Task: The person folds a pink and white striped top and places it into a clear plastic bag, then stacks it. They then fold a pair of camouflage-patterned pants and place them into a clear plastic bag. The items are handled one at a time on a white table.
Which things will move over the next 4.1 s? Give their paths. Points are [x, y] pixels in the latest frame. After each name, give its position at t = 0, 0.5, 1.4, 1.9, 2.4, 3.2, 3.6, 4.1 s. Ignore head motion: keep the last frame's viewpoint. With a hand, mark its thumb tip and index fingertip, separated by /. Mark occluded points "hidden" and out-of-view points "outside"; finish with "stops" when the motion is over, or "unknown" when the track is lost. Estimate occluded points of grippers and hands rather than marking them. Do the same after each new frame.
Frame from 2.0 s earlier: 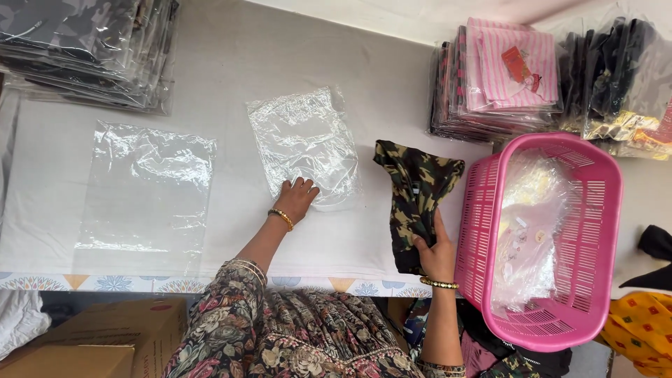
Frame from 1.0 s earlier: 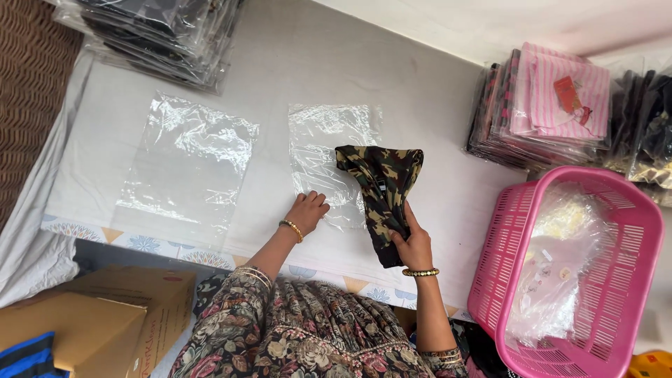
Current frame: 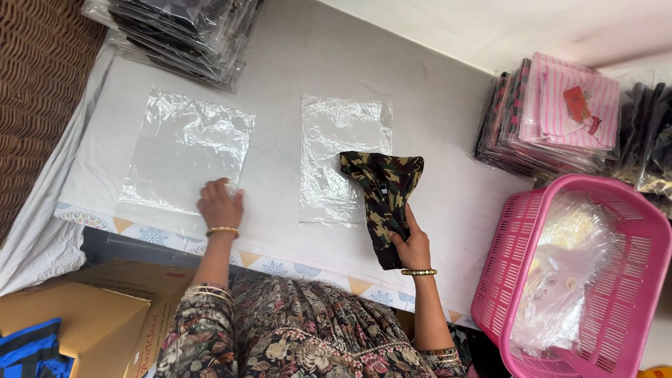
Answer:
camouflage pants: [385, 198] [399, 198] [394, 197] [401, 199] [437, 206] [432, 205] [428, 214] [428, 212]
clear plastic bag: [340, 158] [345, 161] [215, 189] stops
clear plastic bag: [189, 160] [194, 163] [204, 159] [127, 138] [348, 143] [343, 138] stops
left hand: [243, 194]/[230, 183] [306, 190]/[310, 168] [138, 191]/[143, 197] [149, 148]/[155, 154] [378, 219]/[376, 201] [350, 208]/[355, 189] [345, 187]/[340, 189] [336, 196]/[355, 181]
right hand: [390, 233]/[407, 201] [403, 233]/[422, 204] [399, 231]/[417, 200] [404, 232]/[424, 203] [431, 244]/[459, 219] [429, 248]/[455, 221] [426, 254]/[451, 227] [426, 253]/[451, 226]

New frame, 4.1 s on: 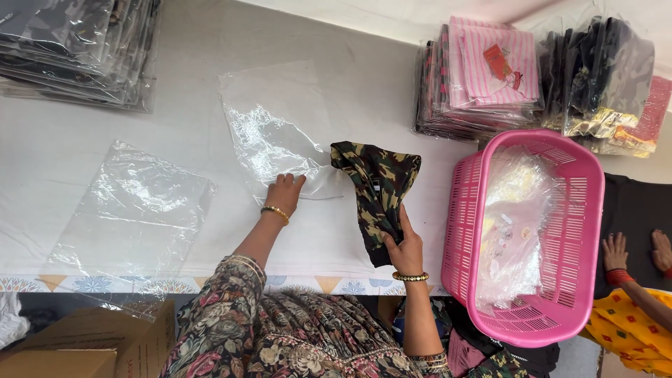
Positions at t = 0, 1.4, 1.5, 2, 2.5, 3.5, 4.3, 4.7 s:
camouflage pants: [378, 194] [371, 193] [371, 193] [371, 194] [362, 201] [364, 207] [364, 214] [317, 224]
clear plastic bag: [279, 132] [262, 133] [264, 150] [246, 146] [241, 141] [223, 148] [224, 146] [239, 138]
left hand: [289, 196]/[305, 177] [292, 212]/[293, 184] [295, 233]/[296, 206] [282, 211]/[278, 195] [298, 207]/[292, 192] [284, 202]/[301, 187] [284, 183]/[290, 185] [304, 174]/[309, 172]
right hand: [384, 234]/[402, 203] [379, 231]/[398, 200] [379, 231]/[398, 200] [379, 231]/[397, 201] [371, 237]/[385, 205] [372, 243]/[387, 211] [374, 252]/[385, 222] [358, 259]/[343, 241]

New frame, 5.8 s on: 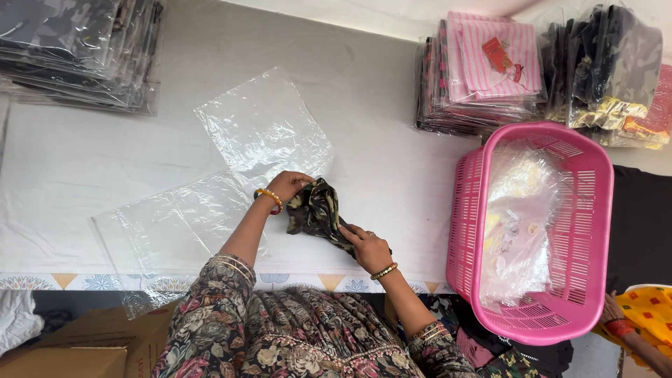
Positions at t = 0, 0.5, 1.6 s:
camouflage pants: [319, 214] [338, 217] [332, 177]
clear plastic bag: [265, 131] [285, 126] [321, 166]
left hand: [305, 186]/[314, 184] [315, 193]/[330, 186] [357, 236]/[375, 222]
right hand: [356, 245]/[341, 226] [353, 244]/[354, 212] [346, 221]/[354, 199]

